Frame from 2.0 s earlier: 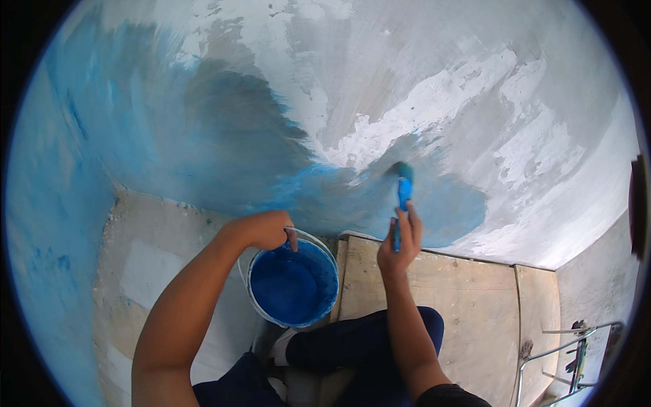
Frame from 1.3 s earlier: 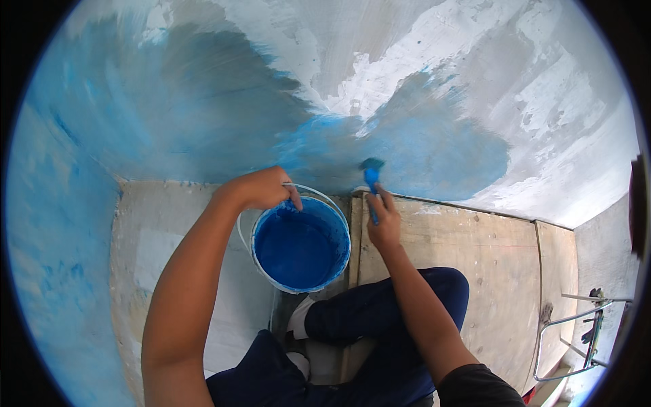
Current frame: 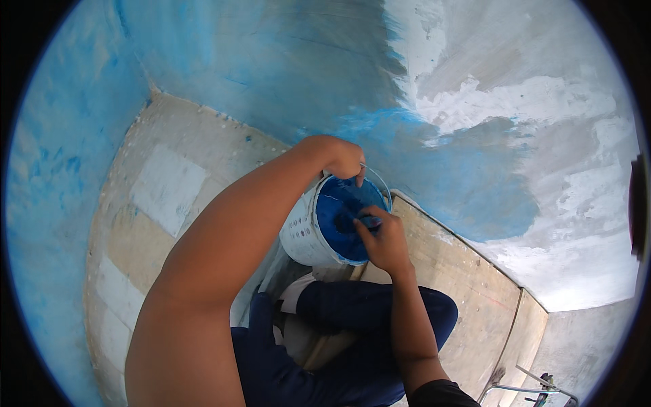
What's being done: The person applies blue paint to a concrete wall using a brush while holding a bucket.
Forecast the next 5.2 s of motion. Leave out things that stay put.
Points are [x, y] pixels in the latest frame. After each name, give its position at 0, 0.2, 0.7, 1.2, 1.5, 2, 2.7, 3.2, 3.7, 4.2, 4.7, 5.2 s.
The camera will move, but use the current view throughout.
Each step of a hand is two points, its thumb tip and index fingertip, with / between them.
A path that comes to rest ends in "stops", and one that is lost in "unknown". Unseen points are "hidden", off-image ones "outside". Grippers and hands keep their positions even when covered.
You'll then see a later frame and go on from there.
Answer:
white bucket of blue paint: [328, 224] [329, 223] [327, 221] [327, 221] [331, 217] [337, 216] [432, 140] [416, 150] [257, 18] [422, 119] [399, 98] [388, 101]
blue paintbrush: [358, 219] [360, 221] [371, 208] [375, 202] [378, 203] [371, 196] [441, 178] [534, 94] [521, 82] [459, 111] [427, 129] [458, 134]
left hand: [342, 170]/[358, 184] [348, 172]/[360, 185] [339, 170]/[351, 181] [337, 168]/[348, 178] [340, 169]/[342, 175] [331, 164]/[336, 168] unknown
right hand: [360, 223]/[363, 216] [363, 221]/[367, 216] [373, 217]/[372, 208] [378, 215]/[380, 205] [378, 211]/[383, 200] [374, 206]/[378, 197] [454, 208]/[452, 198] [536, 121]/[543, 109] [523, 114]/[530, 91] [458, 139]/[465, 123] [435, 148]/[439, 135] [446, 167]/[451, 152]

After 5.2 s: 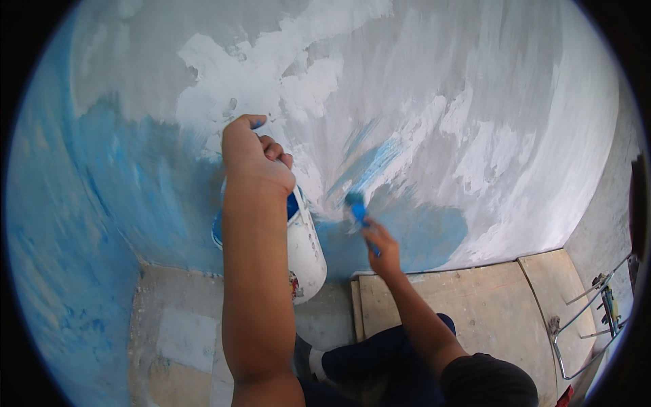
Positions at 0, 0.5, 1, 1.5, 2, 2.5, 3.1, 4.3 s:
white bucket of blue paint: [295, 244] [332, 251] [290, 246] [281, 251] [293, 252] [299, 249] [292, 245] [161, 282]
blue paintbrush: [362, 217] [427, 191] [418, 191] [400, 206] [370, 231] [344, 261] [353, 223] [380, 178]
left hand: [260, 119]/[254, 134] [299, 121]/[299, 138] [247, 124]/[246, 142] [237, 131]/[236, 147] [253, 127]/[251, 145] [260, 131]/[256, 149] [250, 130]/[244, 148] [157, 122]/[165, 139]
right hand: [368, 240]/[363, 231] [430, 208]/[430, 199] [420, 204]/[421, 195] [405, 220]/[404, 211] [379, 243]/[374, 232] [352, 275]/[345, 265] [355, 245]/[350, 234] [388, 184]/[386, 175]

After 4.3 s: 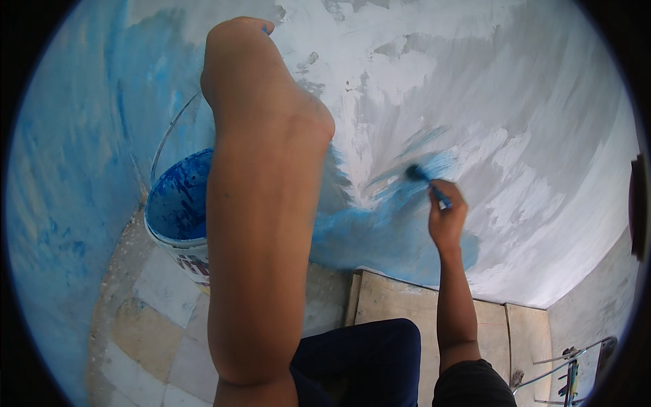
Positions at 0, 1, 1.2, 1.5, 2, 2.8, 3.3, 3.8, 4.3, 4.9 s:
white bucket of blue paint: [188, 219] [312, 217] [304, 217] [284, 211] [295, 217] [304, 210] [295, 217] [304, 219] [350, 231] [354, 255]
blue paintbrush: [428, 183] [426, 192] [368, 223] [409, 197] [341, 232] [352, 225] [384, 192] [409, 161] [356, 216] [357, 189]
left hand: [259, 31]/[257, 54] [286, 60]/[282, 80] [280, 63]/[277, 76] [244, 63]/[245, 82] [271, 71]/[268, 89] [278, 68]/[273, 89] [261, 62]/[258, 82] [268, 55]/[266, 79] [332, 50]/[324, 76] [332, 33]/[321, 66]
right hand: [434, 192]/[435, 182] [415, 219]/[413, 204] [364, 249]/[357, 237] [414, 213]/[416, 203] [345, 251]/[341, 242] [354, 242]/[348, 234] [378, 222]/[376, 208] [409, 186]/[405, 167] [366, 233]/[361, 231] [356, 219]/[356, 215]

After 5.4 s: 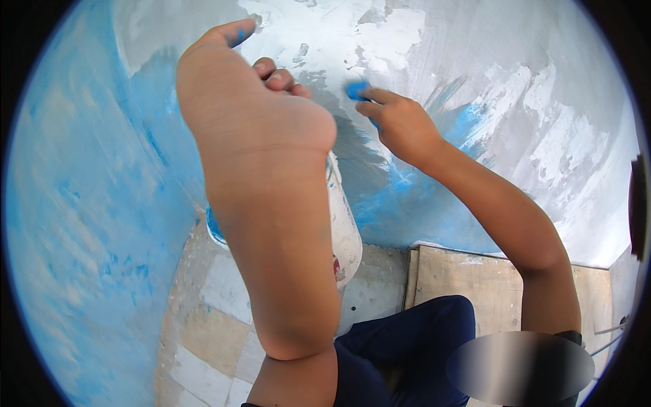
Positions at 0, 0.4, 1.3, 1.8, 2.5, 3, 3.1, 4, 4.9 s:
white bucket of blue paint: [340, 226] [330, 225] [365, 261] [326, 314] [329, 320] [331, 314] [330, 313] [331, 313] [335, 298]
blue paintbrush: [361, 98] [403, 198] [383, 227] [361, 261] [329, 295] [328, 280] [333, 279] [343, 277] [345, 247]
left hand: [238, 39]/[250, 66] [225, 42]/[235, 71] [347, 214]/[335, 231] [327, 263]/[320, 288] [333, 274]/[331, 293] [324, 270]/[324, 286] [322, 272]/[321, 286] [324, 268]/[319, 285] [317, 252]/[311, 267]
right hand: [381, 117]/[365, 110] [406, 221]/[405, 219] [396, 222]/[396, 219] [369, 248]/[368, 245] [330, 304]/[324, 292] [333, 282]/[329, 273] [333, 283]/[330, 273] [348, 269]/[350, 265] [363, 246]/[360, 237]

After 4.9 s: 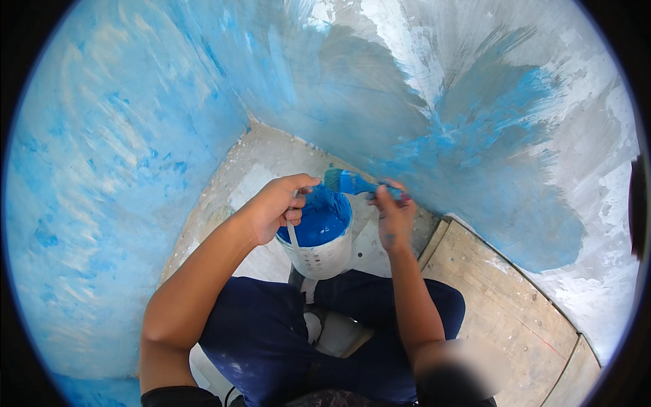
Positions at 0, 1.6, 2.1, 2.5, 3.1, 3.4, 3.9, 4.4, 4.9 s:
white bucket of blue paint: [317, 232] [325, 220] [319, 226] [314, 225] [314, 222] [313, 224] [309, 219] stops
blue paintbrush: [360, 185] [456, 158] [445, 158] [413, 160] [410, 158] [418, 171] [413, 171] [419, 173] [382, 171]
right hand: [379, 191]/[380, 181] [440, 182]/[447, 174] [426, 183]/[435, 175] [408, 188]/[418, 177] [403, 184]/[412, 173] [412, 191]/[422, 181] [407, 192]/[418, 184] [409, 193]/[421, 184] [386, 185]/[388, 177]

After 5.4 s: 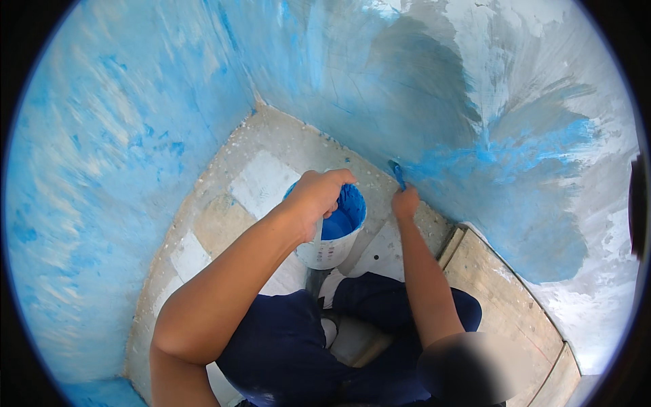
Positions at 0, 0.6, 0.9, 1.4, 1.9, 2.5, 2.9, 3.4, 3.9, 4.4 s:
white bucket of blue paint: [331, 226] [353, 227] [395, 225] [597, 227] hidden hidden hidden hidden hidden [621, 262]
blue paintbrush: [399, 175] [483, 168] [595, 143] hidden [618, 247] [606, 236] [622, 215] [619, 213] [616, 212] [622, 225]
left hand: [349, 178]/[339, 189] [375, 168]/[364, 179] [417, 144]/[402, 158] unknown
right hand: [398, 188]/[402, 185] [494, 183]/[495, 180] [594, 172]/[596, 168] unknown

